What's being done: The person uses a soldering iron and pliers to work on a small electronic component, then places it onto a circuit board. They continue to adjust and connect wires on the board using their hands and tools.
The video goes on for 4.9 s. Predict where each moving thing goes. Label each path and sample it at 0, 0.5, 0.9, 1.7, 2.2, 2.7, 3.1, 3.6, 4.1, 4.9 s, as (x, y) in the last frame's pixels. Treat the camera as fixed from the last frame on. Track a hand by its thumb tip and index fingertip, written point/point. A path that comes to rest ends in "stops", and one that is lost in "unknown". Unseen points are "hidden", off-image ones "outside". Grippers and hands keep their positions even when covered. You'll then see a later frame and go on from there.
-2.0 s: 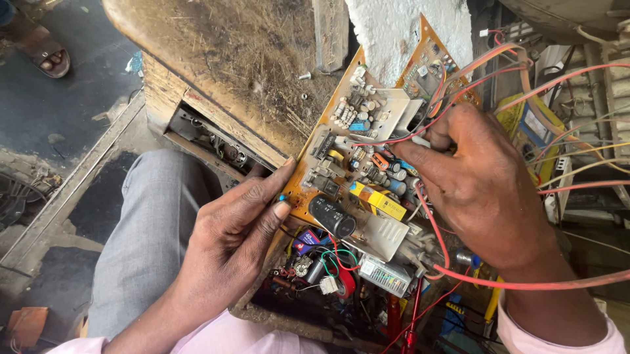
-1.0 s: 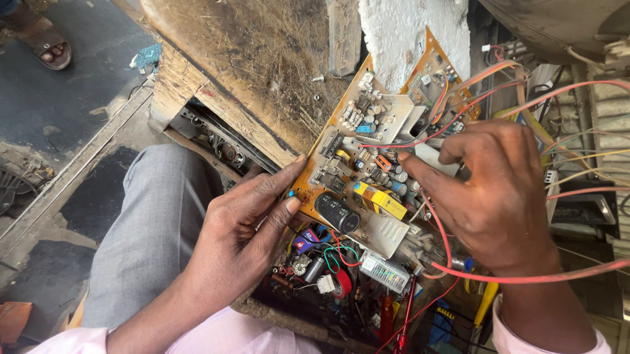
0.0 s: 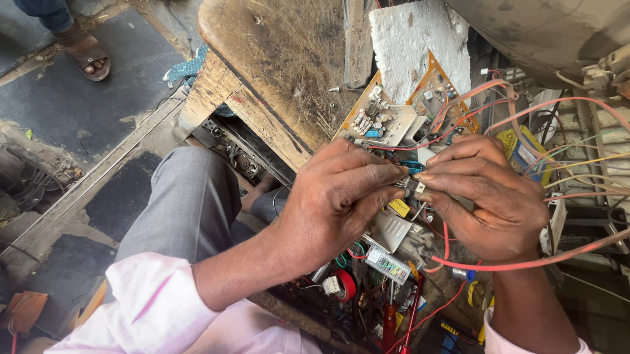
small transistor with metal tab: (417, 186) (416, 184) (412, 182) (412, 181) (413, 180) (416, 180) (417, 178) (416, 178) (415, 179) (445, 172)
left hand: (398, 198)/(401, 173) (396, 192)/(400, 173) (392, 188)/(397, 170) (392, 186)/(396, 172) (391, 186)/(398, 171) (398, 186)/(398, 170) (400, 188)/(400, 168) (395, 184)/(398, 170) (395, 187)/(398, 174) (341, 168)/(325, 124)
right hand: (416, 190)/(429, 177) (416, 191)/(430, 179) (415, 189)/(427, 181) (414, 188)/(427, 180) (415, 187)/(427, 180) (418, 187)/(430, 175) (419, 184)/(432, 173) (415, 186)/(428, 176) (415, 187)/(428, 177) (452, 176)/(463, 166)

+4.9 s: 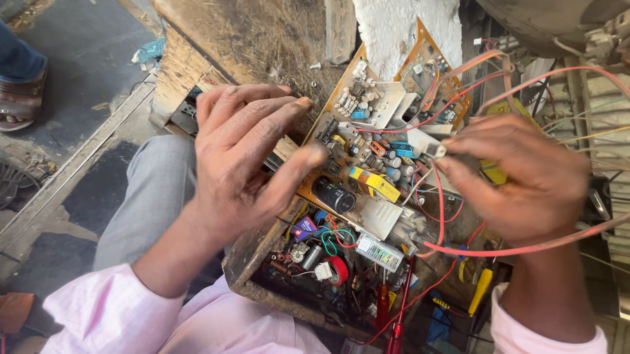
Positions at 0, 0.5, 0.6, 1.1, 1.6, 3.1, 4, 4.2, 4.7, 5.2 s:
large circuit board with orange top and green underside: (399, 148) (399, 148) (399, 148) (390, 142) (386, 137) stops
left hand: (323, 152)/(303, 104) (296, 216)/(301, 113) (295, 214)/(300, 114) (300, 206)/(298, 113) (300, 200)/(295, 113) (302, 195)/(298, 113) (302, 196)/(297, 114) (302, 199)/(297, 114) (303, 203)/(300, 114) (303, 204)/(302, 115)
right hand: (444, 155)/(455, 144) (413, 161)/(419, 147) (409, 161)/(411, 150) (406, 149)/(398, 142) (397, 137)/(387, 127) (397, 137)/(394, 131) (395, 142)/(390, 131) (396, 146)/(390, 129) (397, 141)/(393, 131) (397, 140)/(394, 133)

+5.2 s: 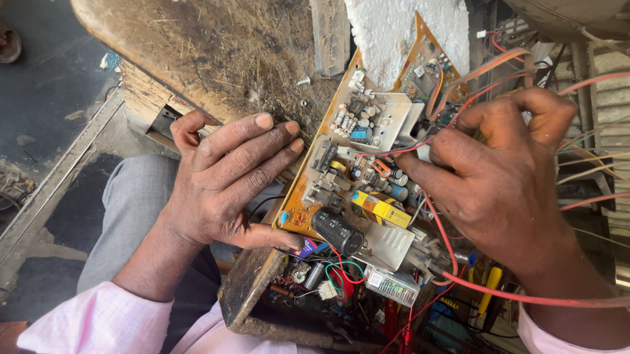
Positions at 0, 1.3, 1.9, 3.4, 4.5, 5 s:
large circuit board with orange top and green underside: (395, 163) (393, 164) (392, 167) (388, 169) (392, 176) (392, 176)
left hand: (305, 250)/(295, 146) (304, 249)/(294, 148) (305, 247)/(294, 150) (305, 250)/(294, 150) (311, 271)/(297, 177) (314, 281)/(306, 267)
right hand: (410, 168)/(405, 159) (408, 169)/(400, 161) (421, 166)/(405, 153) (422, 175)/(402, 168) (609, 320)/(613, 316) (534, 199)/(534, 187)

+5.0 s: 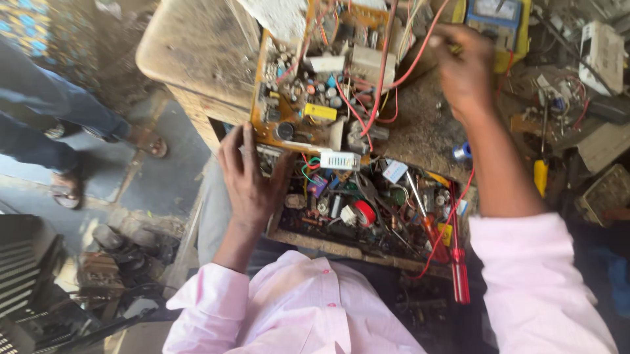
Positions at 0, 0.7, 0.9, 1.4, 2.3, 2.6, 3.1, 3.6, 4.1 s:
large circuit board with orange top and green underside: (326, 77) (333, 75) (341, 96) (357, 93) (368, 90) (359, 90) (366, 89) (368, 88) (372, 89)
small transistor with metal tab: hidden hidden hidden hidden (493, 74) (421, 133) (392, 120) (382, 119) (371, 115)
left hand: (283, 155)/(249, 124) (278, 150)/(244, 121) (261, 152)/(229, 121) (243, 142)/(240, 148) (305, 146)/(305, 161) (298, 156)/(307, 154) (300, 159)/(306, 147) (298, 156)/(301, 144) (298, 156)/(301, 144)
right hand: (428, 38)/(429, 30) (390, 1)/outside (420, 25)/(421, 23) (482, 63)/(477, 71) (495, 74)/(495, 59) (432, 140)/(437, 126) (395, 128)/(400, 116) (382, 129)/(387, 115) (373, 121)/(379, 110)

